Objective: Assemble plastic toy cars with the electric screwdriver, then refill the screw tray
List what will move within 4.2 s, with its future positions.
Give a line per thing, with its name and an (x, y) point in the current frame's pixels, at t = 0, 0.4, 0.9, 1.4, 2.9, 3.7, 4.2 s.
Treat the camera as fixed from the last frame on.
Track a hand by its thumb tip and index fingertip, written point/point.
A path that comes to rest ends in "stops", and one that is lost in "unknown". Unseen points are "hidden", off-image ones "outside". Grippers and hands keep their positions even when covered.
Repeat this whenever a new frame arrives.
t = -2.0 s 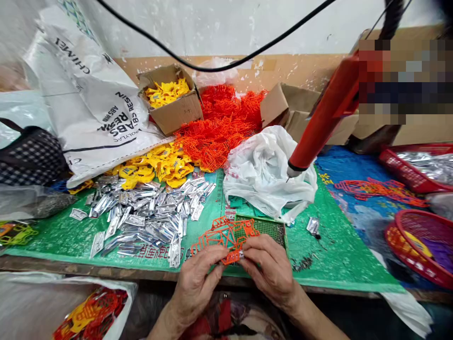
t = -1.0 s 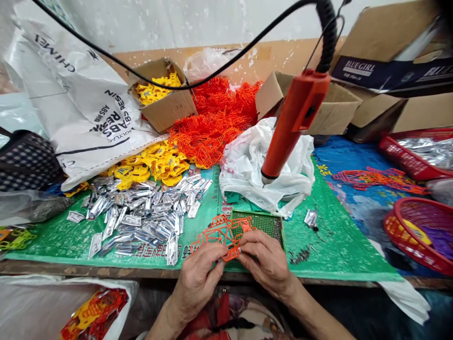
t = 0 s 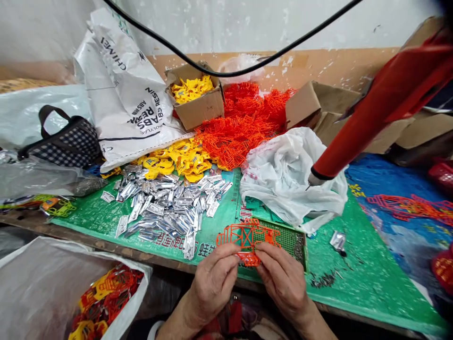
orange plastic toy car frame: (246, 237) (246, 238) (242, 240) (242, 246) (231, 262) (236, 251) (238, 249)
red electric screwdriver: (372, 111) (372, 111) (372, 111) (372, 111) (372, 111) (318, 178) (315, 180)
silver plastic side panel: (245, 257) hidden hidden hidden (227, 250) (233, 244) (235, 242)
left hand: (232, 263)/(243, 263) (231, 266)/(245, 266) (230, 264)/(242, 268) (235, 273)/(250, 266) (232, 262)/(234, 257) (242, 252)/(246, 243) (246, 250)/(248, 245)
right hand: (261, 261)/(254, 255) (259, 261)/(253, 256) (257, 263)/(251, 258) (254, 271)/(253, 267) (350, 155)/(430, 110) (278, 191)/(285, 183) (278, 192)/(283, 193)

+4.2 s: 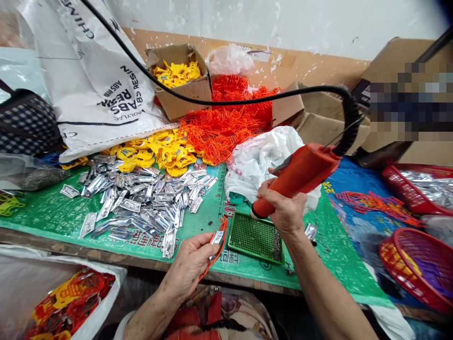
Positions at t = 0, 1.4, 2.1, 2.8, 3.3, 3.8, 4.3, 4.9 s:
orange plastic toy car frame: (219, 246) (219, 244) (220, 244) (213, 238) (212, 233) (218, 235) (222, 237) (223, 239)
red electric screwdriver: (296, 178) (299, 195) (291, 198) (329, 196) (296, 183) (296, 183) (292, 183) (310, 185)
silver plastic side panel: (217, 239) (217, 238) (218, 237) (210, 231) (203, 226) (210, 228) (214, 231) (221, 231)
left hand: (227, 246)/(230, 241) (225, 248)/(230, 237) (225, 246)/(231, 236) (219, 237)/(219, 230) (212, 229)/(203, 230) (218, 230)/(212, 225) (221, 230)/(216, 229) (225, 231)/(221, 230)
right hand: (261, 189)/(266, 190) (252, 210)/(259, 170) (242, 215)/(251, 184) (265, 206)/(280, 181) (260, 193)/(269, 195) (258, 194)/(270, 189) (258, 193)/(266, 192) (272, 195)/(284, 170)

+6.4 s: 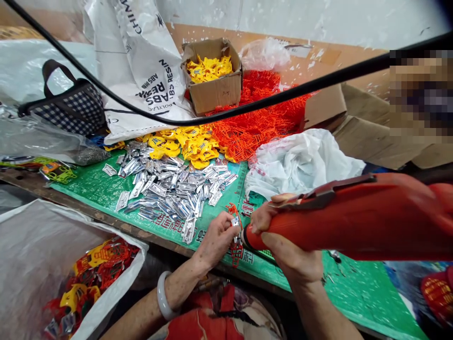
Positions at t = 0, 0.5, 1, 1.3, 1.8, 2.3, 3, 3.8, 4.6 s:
orange plastic toy car frame: (236, 236) (236, 232) (229, 266) (202, 327) (218, 305) (193, 280) (202, 237) (211, 252) (204, 243)
red electric screwdriver: (350, 219) (401, 219) (417, 180) (424, 163) stops
silver plastic side panel: (235, 224) (231, 224) (221, 253) (200, 297) (188, 270) (178, 248) hidden hidden hidden
silver plastic side panel: hidden hidden hidden hidden hidden hidden (221, 229) (227, 241) (217, 240)
left hand: (243, 227)/(237, 228) (237, 225)/(235, 225) (226, 247)/(226, 241) (216, 287)/(219, 281) (200, 336)/(219, 294) (193, 270)/(196, 259) (199, 227)/(210, 222) (216, 254)/(221, 230) (201, 245)/(204, 229)
right hand: (264, 229)/(274, 201) (304, 219)/(321, 186) unknown

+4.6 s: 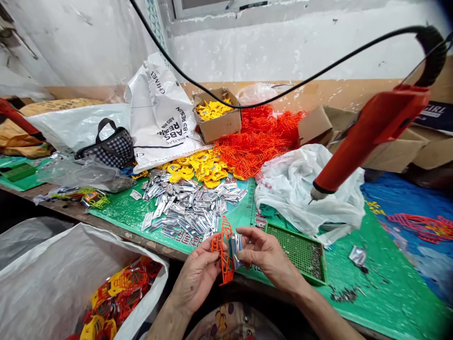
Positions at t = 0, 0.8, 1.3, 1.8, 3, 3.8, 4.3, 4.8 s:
orange plastic toy car frame: (224, 251) hidden hidden hidden (245, 260) (238, 259) (236, 260) (228, 255)
silver plastic side panel: (236, 250) (227, 238) (223, 232) stops
silver plastic side panel: (357, 255) (357, 255) (357, 252) (339, 245) (252, 261) (246, 258) stops
right hand: (234, 256)/(232, 235) (293, 243)/(285, 236) (368, 256)/(344, 246) (352, 255)/(345, 250) (253, 261)/(251, 262) (246, 261)/(246, 258) (246, 262)/(246, 261) (246, 257)/(246, 258)

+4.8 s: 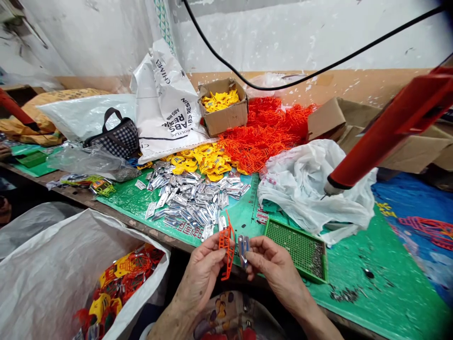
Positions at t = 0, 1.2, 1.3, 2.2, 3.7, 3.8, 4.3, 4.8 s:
orange plastic toy car frame: (227, 246) (199, 239) (198, 238) (222, 241) (248, 245) stops
silver plastic side panel: hidden (224, 199) (224, 196) (234, 239) (257, 269) (258, 270) (261, 271) hidden
left hand: (228, 249)/(229, 235) (197, 239)/(199, 226) (197, 238)/(199, 226) (228, 241)/(233, 227) (242, 269)/(261, 262) (241, 269)/(261, 262) (242, 270)/(261, 263) (244, 271)/(259, 268)
right hand: (244, 250)/(245, 251) (229, 201)/(224, 204) (228, 201)/(224, 204) (229, 248)/(235, 245) (259, 273)/(255, 274) (259, 274)/(256, 273) (263, 273)/(259, 276) (267, 270)/(256, 258)

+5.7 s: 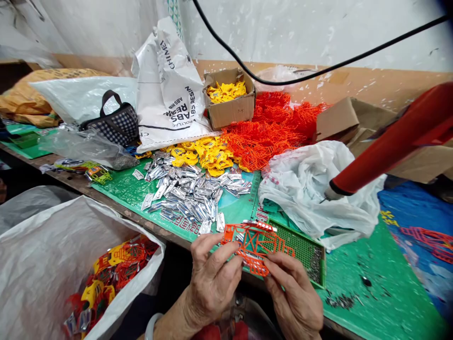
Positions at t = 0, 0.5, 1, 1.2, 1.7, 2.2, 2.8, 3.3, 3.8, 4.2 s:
orange plastic toy car frame: (256, 246) (253, 246) (254, 249) (255, 251) (251, 263) (257, 288) (241, 305) (247, 295) (244, 273) (246, 272)
red electric screwdriver: (393, 142) (393, 142) (393, 142) (393, 142) (393, 142) (393, 142) (393, 142) (393, 142) (372, 171) (350, 184)
silver plastic side panel: hidden hidden hidden hidden hidden (262, 293) (254, 285) (248, 274) (248, 259) (249, 257)
left hand: (233, 258)/(243, 261) (234, 260)/(245, 266) (238, 262)/(247, 272) (239, 262)/(247, 274) (240, 282)/(250, 293) (260, 303)/(273, 316) (255, 306)/(266, 308) (252, 285)/(259, 289) (256, 268)/(259, 264) (258, 265)/(261, 262)
right hand: (271, 272)/(261, 263) (267, 269)/(259, 261) (269, 272)/(260, 265) (270, 273)/(261, 266) (261, 290)/(255, 287) (263, 293)/(263, 300) (256, 287)/(254, 295) (398, 180)/outside (307, 186)/(316, 174) (297, 195)/(300, 194)

